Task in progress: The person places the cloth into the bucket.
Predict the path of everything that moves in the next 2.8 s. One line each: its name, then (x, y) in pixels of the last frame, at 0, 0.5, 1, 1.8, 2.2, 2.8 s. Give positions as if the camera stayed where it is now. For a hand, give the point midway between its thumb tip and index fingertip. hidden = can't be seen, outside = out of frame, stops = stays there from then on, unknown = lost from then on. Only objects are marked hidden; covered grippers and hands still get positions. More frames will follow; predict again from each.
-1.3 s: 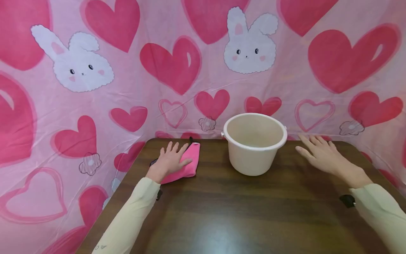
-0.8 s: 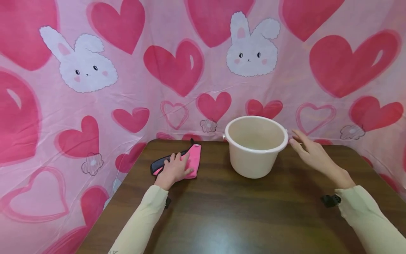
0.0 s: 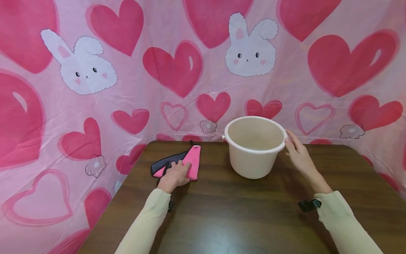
pink cloth with dark backing: (180, 163) (180, 164) (180, 163) (192, 148) (198, 137) (205, 121)
left hand: (189, 175) (188, 174) (186, 167) (183, 142) (184, 127) (190, 106)

